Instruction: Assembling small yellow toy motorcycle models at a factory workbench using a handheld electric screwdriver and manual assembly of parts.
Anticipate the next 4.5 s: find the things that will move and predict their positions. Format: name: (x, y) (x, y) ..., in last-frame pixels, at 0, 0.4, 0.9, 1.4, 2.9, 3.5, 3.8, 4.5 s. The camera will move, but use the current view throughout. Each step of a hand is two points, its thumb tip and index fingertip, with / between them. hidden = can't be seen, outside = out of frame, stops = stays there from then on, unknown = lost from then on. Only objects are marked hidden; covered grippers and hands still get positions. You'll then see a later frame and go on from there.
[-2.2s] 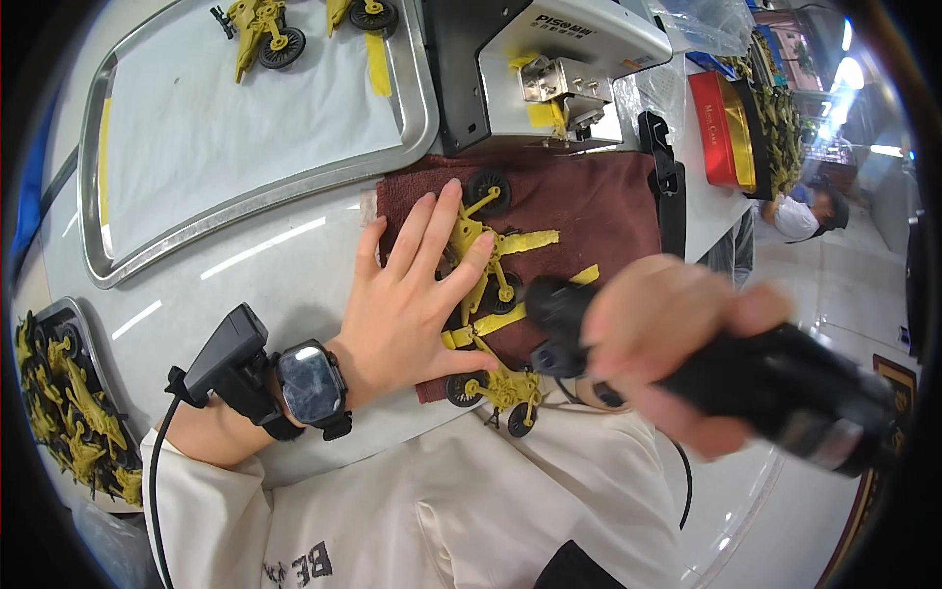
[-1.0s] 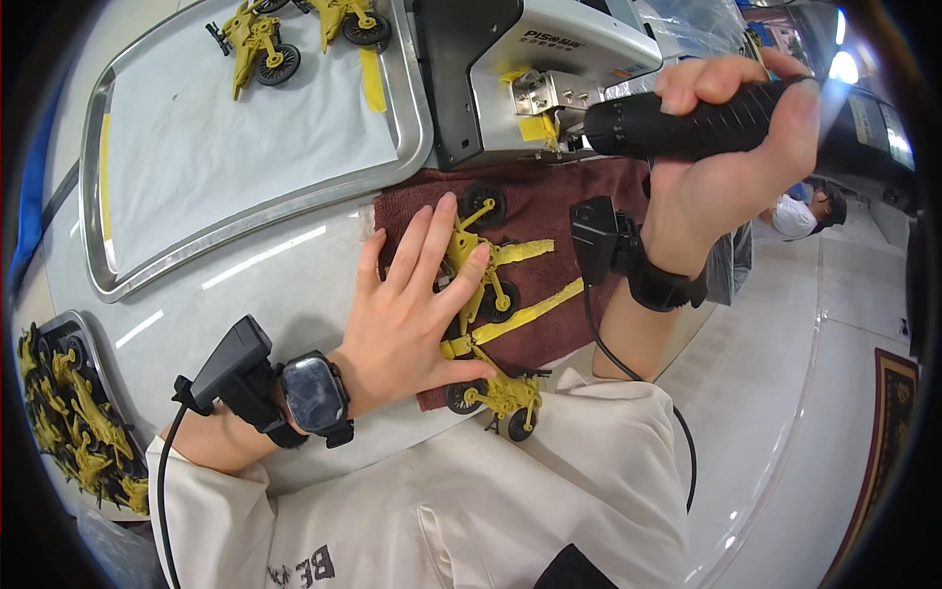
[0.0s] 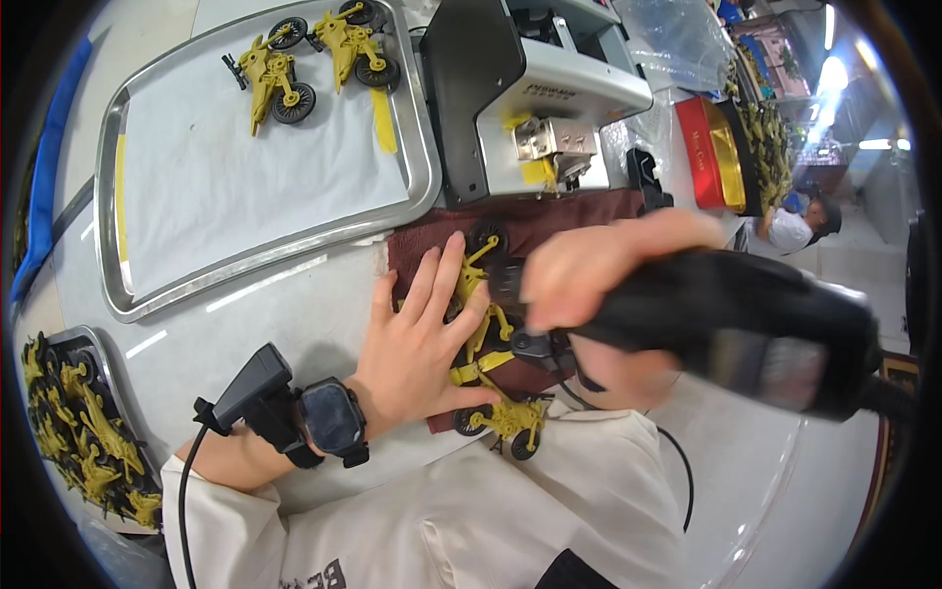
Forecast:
black electric screwdriver: (692, 314) (744, 177) (699, 243) (705, 258) (695, 408) (688, 270) (658, 238) (666, 259)
yellow toy motorcycle: (474, 299) (477, 296) (482, 292) hidden (481, 292) (310, 266) (87, 400) (69, 417)
right hand: (706, 405)/(646, 235) (798, 180)/(742, 91) (711, 264)/(674, 129) (740, 323)/(708, 167) (739, 435)/(738, 365) (717, 259)/(693, 198) (644, 214)/(633, 164) (728, 254)/(693, 189)

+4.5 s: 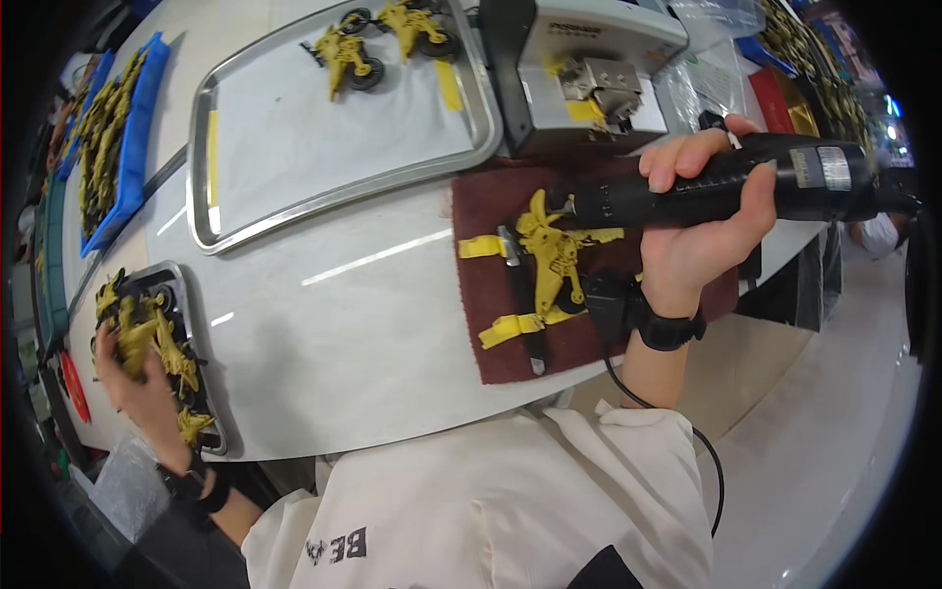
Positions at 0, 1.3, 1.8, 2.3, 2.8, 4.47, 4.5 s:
black electric screwdriver: (714, 187) (694, 82) (702, 106) (740, 277) (713, 247) (705, 199) (732, 201)
yellow toy motorcycle: (552, 255) (563, 220) (551, 265) (554, 249) (545, 243) (539, 244) (550, 246)
left hand: (138, 348)/(106, 324) (543, 281)/(558, 183) (534, 325)/(558, 225) (544, 322)/(554, 204) (546, 328)/(556, 212) stops
right hand: (777, 172)/(730, 111) outside (806, 23)/outside (810, 378)/(779, 162) (762, 339)/(724, 170) (771, 293)/(716, 126) (808, 284)/(753, 121)

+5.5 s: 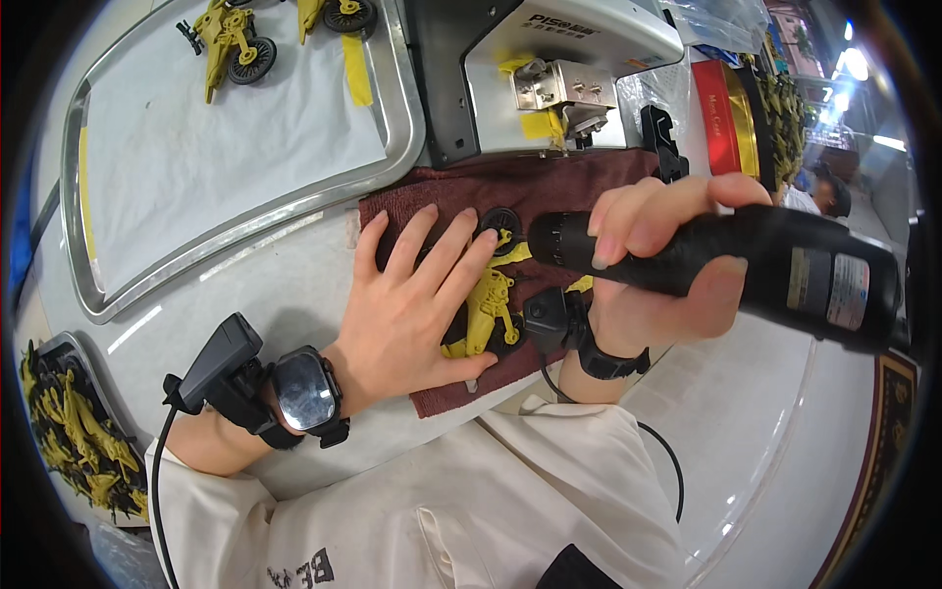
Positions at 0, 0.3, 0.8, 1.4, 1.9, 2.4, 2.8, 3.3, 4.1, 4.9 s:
black electric screwdriver: (717, 258) (697, 309) (688, 324) (687, 307) (685, 314) (681, 323) (680, 328) (686, 326) (710, 283) (713, 226)
left hand: (476, 353)/(489, 236) (478, 353)/(491, 231) (483, 355)/(491, 232) (491, 263)/(495, 229) (494, 248)/(494, 232) (497, 258)/(499, 247) (495, 241)/(497, 221) (486, 238)/(483, 227) (486, 246)/(485, 230) (495, 240)/(496, 219)
right hand: (753, 292)/(722, 155) (746, 381)/(768, 245) (740, 396)/(761, 285) (753, 355)/(754, 259) (746, 383)/(762, 271) (737, 405)/(766, 282) (733, 409)/(767, 287) (733, 411)/(755, 285) (768, 336)/(750, 191) (777, 222)/(719, 102)

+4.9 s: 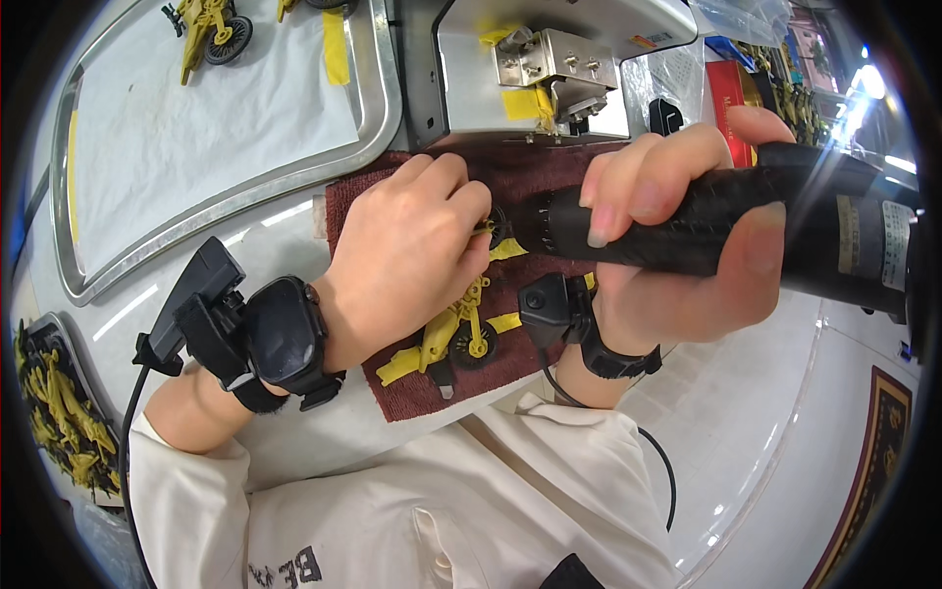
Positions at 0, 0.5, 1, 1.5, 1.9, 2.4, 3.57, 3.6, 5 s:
black electric screwdriver: (714, 228) (711, 168) (741, 246) (683, 201) (640, 192) (648, 207) (712, 172) (713, 168) (726, 407)
left hand: (472, 236)/(472, 214) (466, 238)/(469, 214) (469, 240)/(474, 220) (469, 241)/(481, 234) (456, 229)/(468, 223) (452, 218)/(461, 215) (468, 222)/(459, 214) (468, 223)/(460, 214) (440, 359)/(456, 231)
right hand: (793, 227)/(725, 84) (786, 160)/(696, 33) (832, 265)/(804, 167) (704, 168)/(679, 129) (664, 134)/(654, 135) (705, 160)/(685, 145) (647, 104)/(662, 93) (634, 99)/(650, 98) (750, 459)/(781, 295)

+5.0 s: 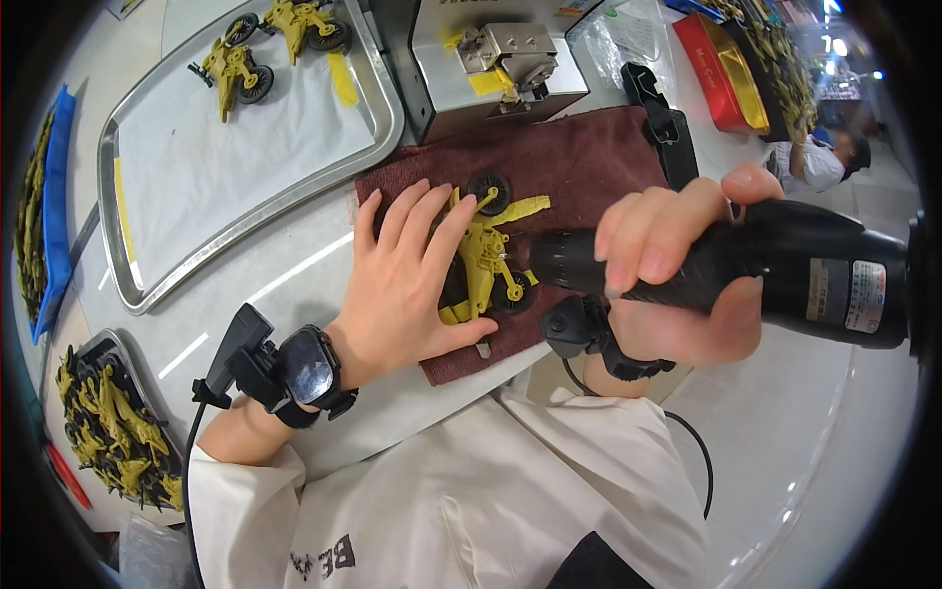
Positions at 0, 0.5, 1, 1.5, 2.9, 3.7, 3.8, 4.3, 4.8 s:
black electric screwdriver: (721, 268) (695, 321) (662, 324) (639, 290) (585, 370) (663, 187) (662, 176) (642, 178) (645, 178)
yellow toy motorcycle: (483, 250) (481, 248) (482, 250) (483, 245) (483, 248) (441, 216) (388, 240) (98, 373) (91, 305)
left hand: (478, 324)/(468, 198) (472, 318)/(470, 205) (474, 321)/(469, 204) (485, 325)/(470, 201) (467, 312)/(474, 197) (450, 308)/(411, 162) (407, 356)/(336, 173) (118, 351)/(71, 346) (434, 368)/(459, 312)
right hand: (768, 320)/(734, 150) (739, 397)/(746, 256) (717, 434)/(736, 295) (659, 407)/(682, 278) (579, 491)/(623, 341) (717, 173)/(685, 109) (714, 167)/(686, 105) (695, 160)/(679, 105) (694, 140)/(679, 104)

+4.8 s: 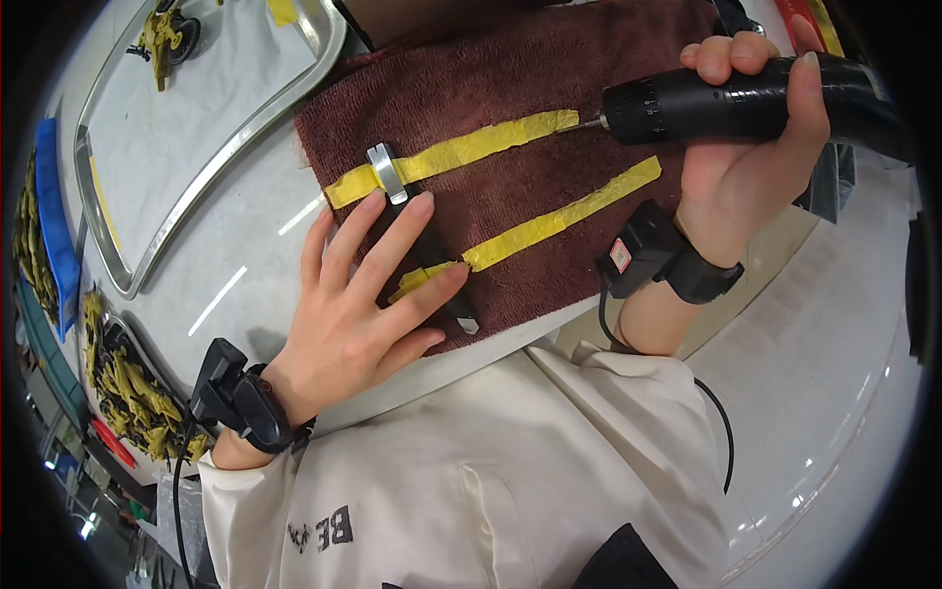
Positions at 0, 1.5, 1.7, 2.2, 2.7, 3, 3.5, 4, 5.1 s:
black electric screwdriver: (751, 103) (784, 96) (788, 83) outside stops
left hand: (428, 337)/(453, 272) (425, 289)/(451, 258) (433, 286)/(462, 252) (426, 297)/(458, 248) (429, 295)/(454, 255) (429, 298)/(457, 255) (430, 296)/(458, 253) (431, 300)/(457, 256) (603, 267)/(658, 155)
right hand: (814, 60)/(777, 1) (772, 35)/outside (763, 29)/outside (516, 274)/(526, 253) (505, 275)/(500, 260) (506, 275)/(503, 261) (505, 268)/(502, 263) (508, 264)/(506, 265) (658, 175)/(671, 178)

